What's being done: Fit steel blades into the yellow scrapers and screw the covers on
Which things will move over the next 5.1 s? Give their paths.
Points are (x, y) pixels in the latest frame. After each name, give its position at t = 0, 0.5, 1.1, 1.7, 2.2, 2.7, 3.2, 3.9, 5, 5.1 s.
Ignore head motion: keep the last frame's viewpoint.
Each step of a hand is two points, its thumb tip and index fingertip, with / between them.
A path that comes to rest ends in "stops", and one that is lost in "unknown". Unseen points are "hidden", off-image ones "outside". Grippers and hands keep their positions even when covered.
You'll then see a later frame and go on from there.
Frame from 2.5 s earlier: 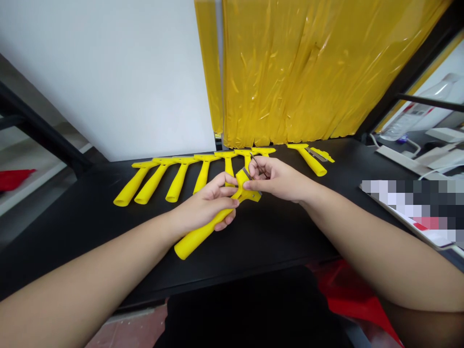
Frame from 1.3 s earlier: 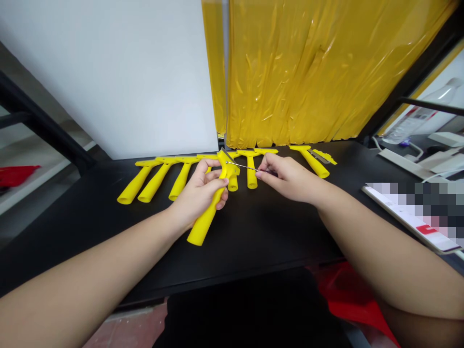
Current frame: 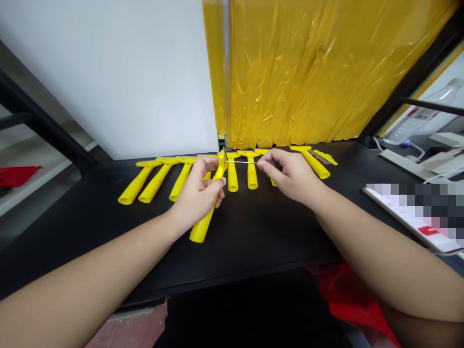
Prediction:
yellow scraper: (210, 200) (210, 199) (208, 196) (211, 198) (211, 198) (212, 194) (211, 188) (211, 180) (284, 153) (287, 157)
small screwdriver: (254, 163) (254, 164) (253, 166) (255, 164) (256, 166) (254, 169) (250, 171) (250, 191) (298, 144) (296, 145)
right hand: (258, 163)/(262, 170) (257, 162)/(262, 174) (253, 171)/(260, 169) (256, 164)/(262, 174) (256, 161)/(263, 177) (253, 167)/(270, 182) (253, 172)/(263, 188) (233, 208)/(234, 195) (283, 155)/(284, 145) (287, 156)/(286, 150)

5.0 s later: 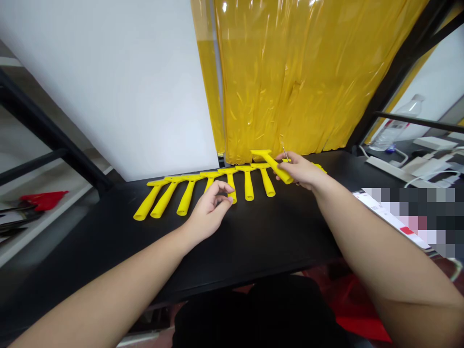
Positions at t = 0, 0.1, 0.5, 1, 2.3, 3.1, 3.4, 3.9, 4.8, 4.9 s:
yellow scraper: (276, 167) (280, 170) (282, 174) (284, 177) stops
yellow scraper: (300, 175) (300, 175) (300, 175) (297, 160) (240, 199) (219, 226) (217, 227) stops
small screwdriver: (287, 159) (286, 159) (284, 164) (286, 165) (250, 194) (321, 157) (316, 158) (309, 161) (307, 209) (302, 214)
yellow cover plate: (320, 168) (320, 168) (320, 168) (320, 168) (320, 168) (311, 164) (310, 163) (304, 165) (306, 210) (299, 214)
steel blade: (307, 170) (307, 170) (307, 170) (307, 170) (307, 170) (307, 165) hidden hidden (300, 203) (291, 204)
left hand: (232, 198)/(232, 194) (233, 200)/(233, 196) (235, 206)/(238, 206) (236, 207)/(238, 208) (235, 194)/(238, 190) (242, 202)/(246, 209) (241, 203)/(246, 210) (241, 204)/(247, 211) (240, 200)/(246, 208) (239, 199)/(246, 207)
right hand: (275, 169)/(275, 160) (280, 169)/(279, 164) (280, 173)/(282, 170) (283, 176)/(285, 175) (246, 211)/(249, 197) (314, 165)/(315, 163) (303, 163)/(310, 163) (301, 166)/(302, 164) (302, 209)/(297, 206) (295, 215)/(289, 211)

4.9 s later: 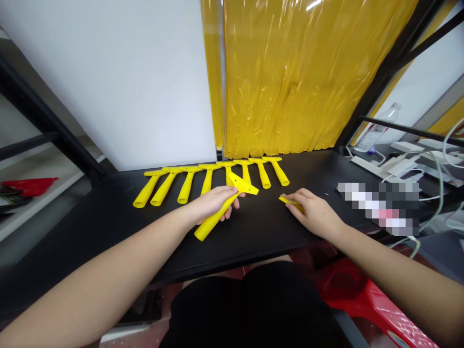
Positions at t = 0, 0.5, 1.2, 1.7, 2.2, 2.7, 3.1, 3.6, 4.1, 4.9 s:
yellow scraper: (219, 209) (216, 204) (215, 203) (214, 203) (214, 202) (215, 202) (213, 195) (213, 196) (213, 199) (214, 200)
small screwdriver: (294, 203) (245, 215) (323, 182) (259, 196) (299, 146) (298, 176) (295, 172) stops
yellow cover plate: (292, 203) (243, 209) (248, 213) (248, 213) (248, 213) (248, 213) (245, 211) (254, 202) (272, 203) hidden
steel blade: (284, 195) (241, 203) (241, 205) (241, 205) (241, 205) (241, 205) (241, 205) (241, 205) (241, 205) (245, 205)
left hand: (239, 188)/(244, 196) (232, 182)/(239, 189) (230, 182)/(238, 190) (230, 182)/(238, 189) (228, 182)/(236, 187) (229, 184)/(230, 187) (222, 175)/(221, 178) (224, 177)/(220, 179) (228, 182)/(224, 186) (229, 183)/(225, 186)
right hand: (288, 204)/(283, 201) (244, 215)/(241, 207) (324, 189)/(322, 190) (259, 206)/(257, 207) (297, 155)/(292, 153) (292, 168)/(294, 170) (243, 216)/(248, 208) (252, 207)/(256, 204) (266, 203)/(269, 199) (253, 212)/(254, 213)

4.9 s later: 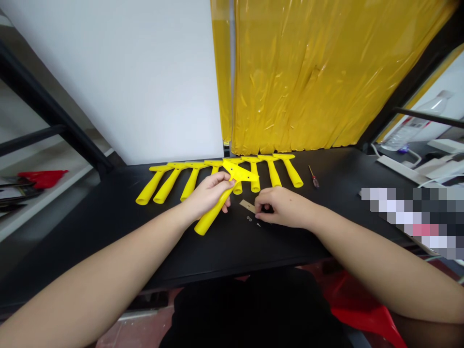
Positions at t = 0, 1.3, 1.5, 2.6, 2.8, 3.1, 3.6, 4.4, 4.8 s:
yellow scraper: (218, 201) (222, 212) (222, 212) (226, 211) stops
steel blade: (252, 208) (260, 190) (258, 191) (262, 189) (264, 183) (269, 179) (269, 179) (258, 195) (259, 193)
left hand: (235, 183)/(231, 186) (245, 198)/(239, 199) (246, 200)/(239, 202) (250, 211)/(244, 190) (248, 212)/(244, 194) (248, 214)/(244, 196) (248, 215)/(245, 197) (248, 213)/(244, 196) (249, 209)/(245, 194)
right hand: (260, 216)/(262, 217) (258, 195)/(265, 184) (257, 196)/(260, 185) (259, 189)/(260, 184) (262, 186)/(268, 180) (265, 180)/(272, 177) (266, 179)/(272, 177) (263, 194)/(259, 195) (256, 198)/(262, 192)

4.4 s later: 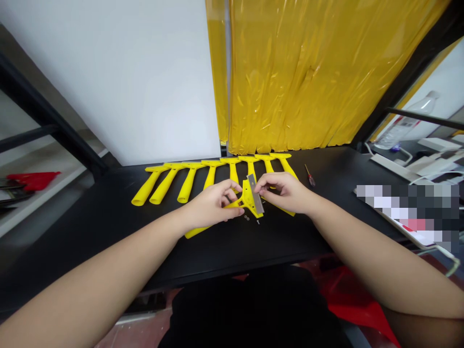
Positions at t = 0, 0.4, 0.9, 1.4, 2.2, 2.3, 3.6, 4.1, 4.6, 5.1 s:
yellow cover plate: (285, 210) (285, 210) (285, 210) (285, 210) (281, 207) (282, 207) (258, 200) (253, 202) stops
left hand: (245, 212)/(241, 195) (246, 208)/(242, 193) (247, 207)/(243, 190) (240, 204)/(252, 194) (240, 208)/(247, 196) (240, 208)/(247, 196) (241, 211)/(249, 203) (243, 213)/(248, 197) (242, 210)/(250, 199) (242, 213)/(254, 195)
right hand: (260, 193)/(255, 194) (253, 197)/(259, 191) (251, 198)/(256, 190) (254, 191)/(258, 181) (274, 207)/(273, 200) (275, 207)/(273, 200) (253, 198)/(258, 190) (250, 201)/(257, 187) (250, 200)/(255, 186) (252, 200)/(256, 195)

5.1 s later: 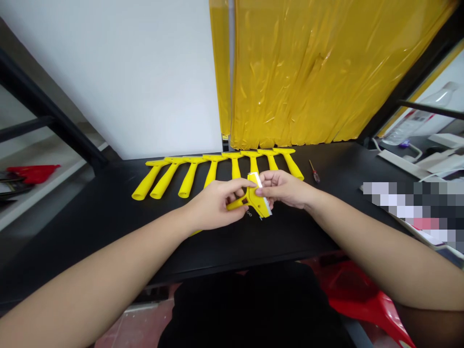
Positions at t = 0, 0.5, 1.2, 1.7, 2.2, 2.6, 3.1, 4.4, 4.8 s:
yellow scraper: (225, 209) (226, 207) (226, 200) (225, 195) (220, 186) (217, 182) (217, 181) (222, 208) (223, 208)
yellow cover plate: (258, 196) (257, 194) (256, 188) (252, 184) (244, 173) (240, 167) (239, 165) (253, 207) (253, 208)
steel blade: (263, 193) (263, 192) (263, 186) (258, 182) (250, 172) (246, 164) (245, 164) (260, 208) (260, 208)
small screw: (249, 214) (249, 214) (249, 214) (249, 214) (249, 214) hidden hidden (249, 191) (250, 191)
left hand: (244, 208)/(257, 190) (244, 205)/(256, 192) (244, 201)/(254, 192) (237, 195)/(251, 187) (232, 186)/(243, 179) (227, 180)/(238, 170) (227, 181)/(237, 171) (238, 209)/(252, 208) (238, 210)/(253, 208)
right hand: (255, 196)/(259, 191) (251, 194)/(260, 191) (253, 192)/(261, 189) (254, 181)/(261, 179) (261, 205)/(260, 208) (250, 216)/(245, 217) (264, 206)/(261, 210) (257, 192)/(254, 195) (256, 191)/(253, 196)

